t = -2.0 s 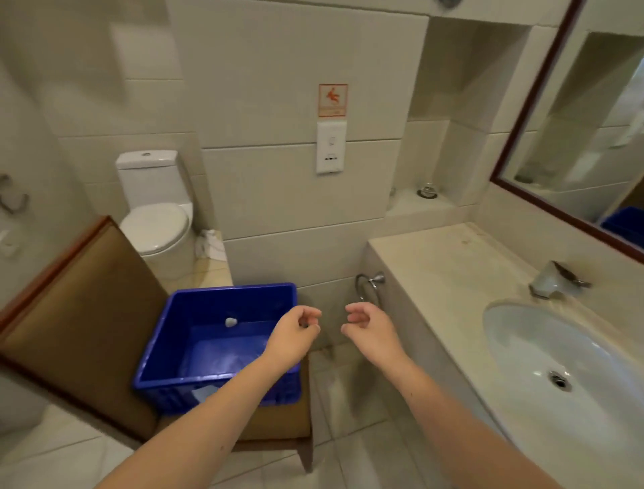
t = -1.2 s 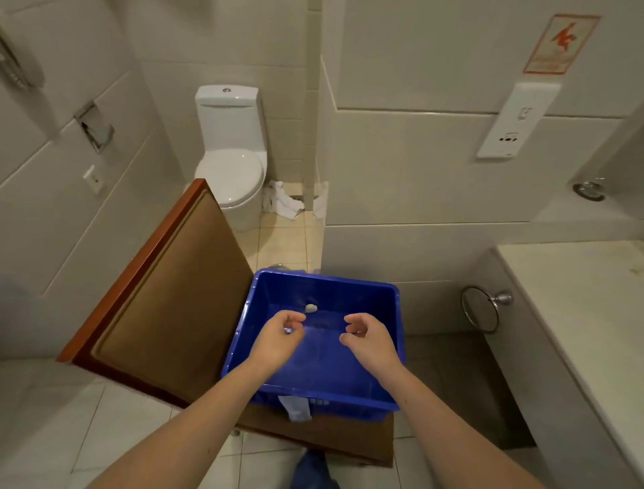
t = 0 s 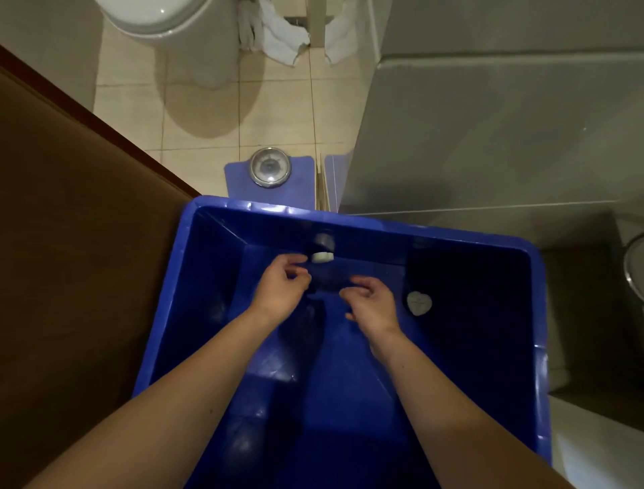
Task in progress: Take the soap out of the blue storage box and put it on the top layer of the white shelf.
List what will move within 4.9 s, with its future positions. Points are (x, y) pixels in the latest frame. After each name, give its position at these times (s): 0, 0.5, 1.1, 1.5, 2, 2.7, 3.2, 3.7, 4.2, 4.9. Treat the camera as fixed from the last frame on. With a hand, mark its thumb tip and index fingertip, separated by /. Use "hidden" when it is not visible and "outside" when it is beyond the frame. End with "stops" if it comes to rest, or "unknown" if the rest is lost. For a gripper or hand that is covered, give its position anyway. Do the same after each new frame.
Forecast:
white heart-shaped soap: (322, 257) (324, 261) (326, 272) (336, 292) (369, 305) (360, 302) (349, 313) (428, 385) hidden hidden
white heart-shaped soap: (419, 302) (419, 302) (419, 302) (419, 302) (413, 303) (393, 312) (391, 331) (485, 414) hidden hidden
left hand: (302, 278)/(305, 262) (302, 275)/(315, 257) (309, 294)/(320, 269) (347, 308)/(345, 274) (361, 295)/(367, 295) (364, 299)/(359, 295) (359, 315)/(352, 303) (462, 413)/(451, 366) unknown
right hand: (342, 292)/(347, 279) (326, 268)/(331, 258) (325, 276)/(329, 269) (342, 299)/(345, 289) (409, 310)/(416, 286) (394, 312)/(399, 307) (389, 341)/(400, 328) (494, 467)/(522, 441) unknown

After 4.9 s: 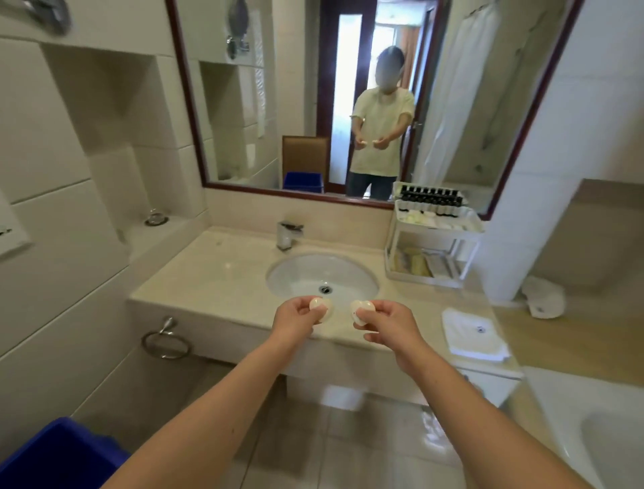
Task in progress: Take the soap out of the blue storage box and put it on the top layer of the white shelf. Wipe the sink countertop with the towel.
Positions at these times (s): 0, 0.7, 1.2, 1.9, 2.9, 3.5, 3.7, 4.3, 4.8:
white heart-shaped soap: (320, 309) (400, 243) (421, 219) (448, 206) (446, 217) stops
white heart-shaped soap: (362, 312) (431, 246) (452, 225) (467, 207) (458, 219) stops
left hand: (323, 308)/(322, 303) (402, 240)/(399, 238) (423, 216)/(422, 214) (450, 205)/(449, 201) (445, 208)/(444, 209) (438, 206)/(436, 205) (432, 213)/(429, 209) (423, 257)/(419, 250) (454, 292)/(452, 284)
right hand: (359, 313)/(357, 308) (427, 244)/(430, 241) (449, 223)/(451, 222) (466, 208)/(468, 204) (468, 215)/(462, 213) (468, 212)/(466, 209) (466, 218)/(464, 214) (467, 264)/(468, 256) (484, 310)/(490, 299)

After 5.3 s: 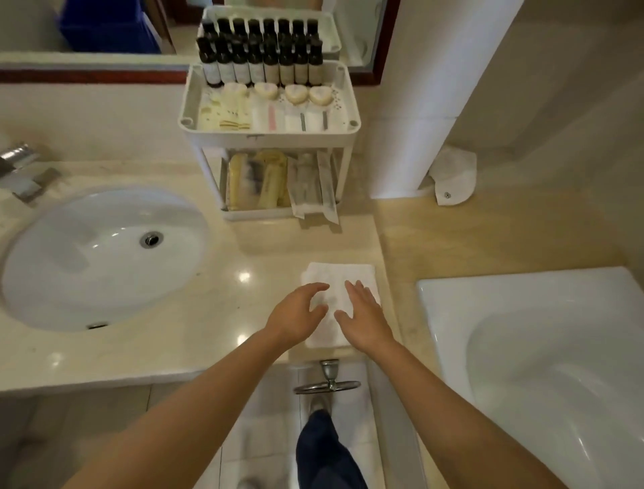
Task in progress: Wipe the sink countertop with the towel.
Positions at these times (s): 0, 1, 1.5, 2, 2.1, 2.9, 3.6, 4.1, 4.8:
white towel with blue flower logo: (337, 300) (335, 292) (340, 272) (314, 272) (308, 273) (258, 269) (257, 272) (249, 287) (241, 320)
left hand: (325, 302)/(327, 281) (303, 270)/(320, 259) (306, 252)/(318, 241) (269, 254)/(285, 245) (260, 253)/(278, 245) (198, 256)/(217, 243) (199, 263)/(207, 238) (188, 286)/(198, 258) (185, 352)/(187, 324)
right hand: (338, 308)/(347, 279) (331, 289)/(331, 260) (326, 263)/(329, 237) (289, 264)/(298, 236) (282, 263)/(292, 237) (221, 263)/(230, 235) (214, 271)/(223, 242) (205, 294)/(213, 261) (206, 365)/(204, 321)

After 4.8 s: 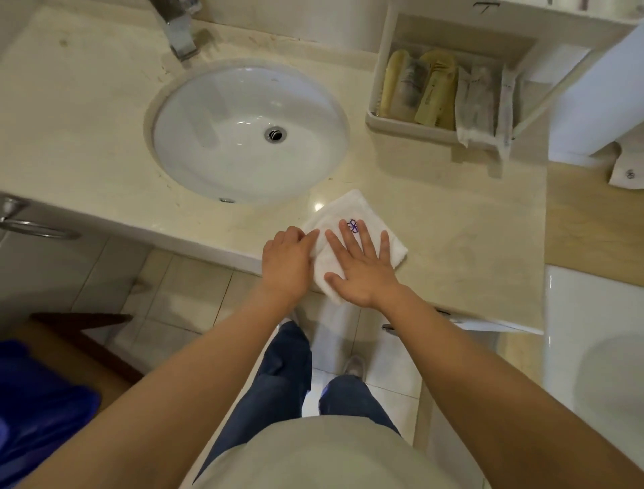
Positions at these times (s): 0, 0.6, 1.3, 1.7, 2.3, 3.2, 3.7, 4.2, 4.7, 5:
white towel with blue flower logo: (351, 242) (403, 267) (497, 293) (520, 299) (451, 274) (291, 222) (209, 211) (149, 198) (122, 176) (119, 153)
left hand: (307, 252)/(314, 226) (369, 286)/(367, 262) (458, 302)/(464, 275) (479, 305)/(487, 277) (404, 275)/(419, 251) (246, 235)/(257, 212) (169, 225)/(176, 200) (107, 217)/(119, 188) (84, 194)/(92, 165) (83, 165)/(91, 139)
right hand: (324, 272)/(330, 228) (385, 312)/(383, 255) (466, 335)/(480, 278) (471, 342)/(505, 283) (421, 313)/(435, 257) (271, 264)/(273, 211) (198, 252)/(192, 200) (139, 242)/(132, 192) (109, 218)/(107, 170) (93, 189)/(103, 144)

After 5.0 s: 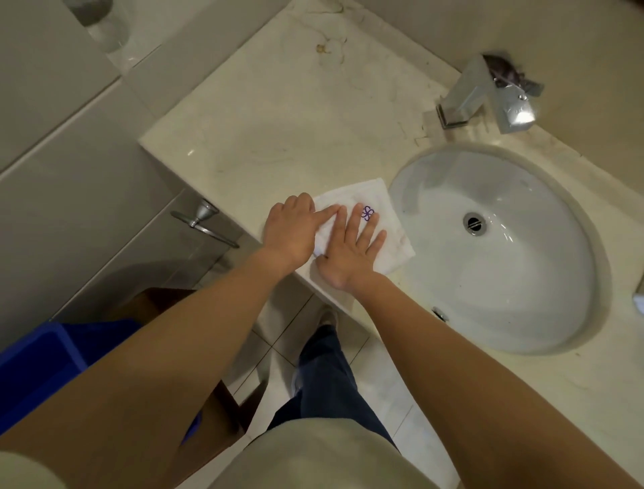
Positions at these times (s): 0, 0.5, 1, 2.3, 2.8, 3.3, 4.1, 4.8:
white towel with blue flower logo: (360, 227) (370, 174) (384, 137) (394, 69) (349, 92) (314, 122) (287, 184) (268, 202)
left hand: (317, 223)/(335, 197) (334, 169)/(351, 145) (353, 121)/(377, 105) (352, 63)/(373, 47) (304, 97)/(323, 74) (270, 133)/(287, 108) (249, 210)/(255, 179) (222, 223)/(233, 193)
right hand: (318, 254)/(345, 207) (326, 192)/(359, 156) (337, 143)/(379, 119) (357, 96)/(380, 53) (320, 126)/(331, 82) (292, 161)/(293, 114) (277, 228)/(264, 184) (254, 243)/(240, 201)

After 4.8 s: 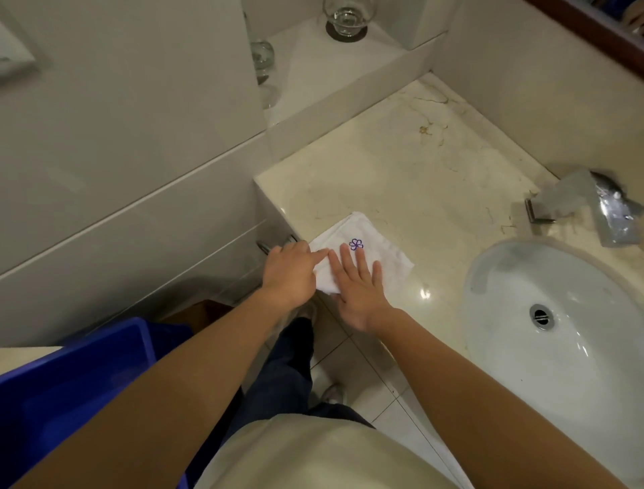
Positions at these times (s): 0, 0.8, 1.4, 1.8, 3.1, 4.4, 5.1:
white towel with blue flower logo: (357, 256) (342, 155) (390, 122) (420, 106) (483, 140) (431, 294) (551, 273)
left hand: (313, 265)/(327, 241) (304, 161)/(308, 147) (352, 132)/(365, 121) (385, 123)/(406, 96) (448, 148)/(476, 136) (403, 303)/(410, 304) (607, 251)/(567, 224)
right hand: (335, 290)/(333, 249) (319, 175)/(320, 143) (371, 142)/(373, 114) (408, 126)/(411, 100) (479, 168)/(475, 143) (432, 312)/(417, 303) (587, 269)/(576, 260)

